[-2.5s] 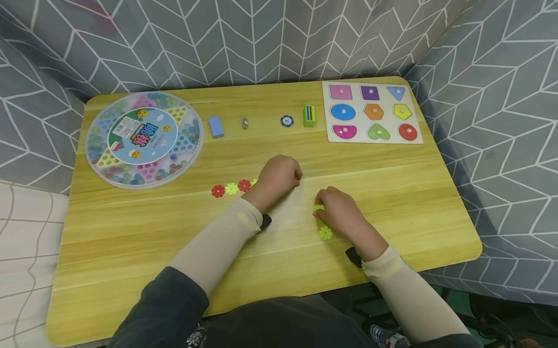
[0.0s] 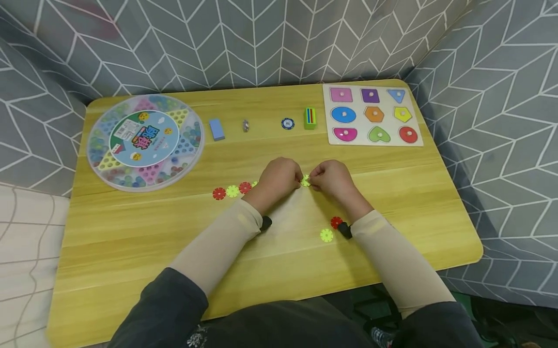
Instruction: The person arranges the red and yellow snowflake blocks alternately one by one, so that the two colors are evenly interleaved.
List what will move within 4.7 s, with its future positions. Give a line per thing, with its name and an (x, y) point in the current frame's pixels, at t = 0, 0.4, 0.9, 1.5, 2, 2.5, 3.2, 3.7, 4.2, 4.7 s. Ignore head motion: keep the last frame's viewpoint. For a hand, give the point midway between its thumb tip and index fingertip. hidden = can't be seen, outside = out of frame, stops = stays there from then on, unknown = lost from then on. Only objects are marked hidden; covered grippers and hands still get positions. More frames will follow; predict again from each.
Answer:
red snowflake block: (337, 222) (337, 222) (336, 222) (337, 221) (334, 196) (322, 181) stops
right hand: (308, 181) (317, 186) (336, 221) (335, 223) (334, 194) (323, 176) (320, 176) (323, 178) (328, 223) (325, 233)

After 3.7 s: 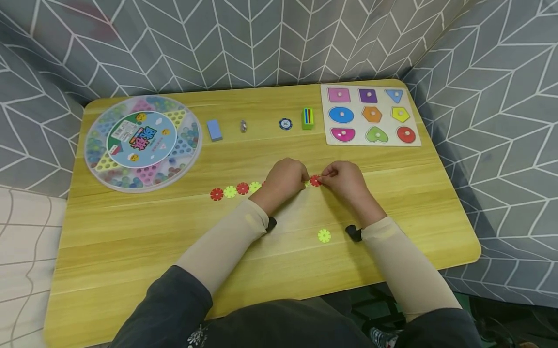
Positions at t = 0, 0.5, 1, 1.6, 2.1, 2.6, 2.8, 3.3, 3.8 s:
yellow snowflake block: (324, 235) (324, 235) (325, 232) (325, 231) (323, 232) (338, 186) (334, 179) (329, 179) (328, 179)
right hand: (321, 179) (325, 224) (322, 234) (322, 235) (322, 230) (340, 185) (337, 177) (331, 176) (330, 177)

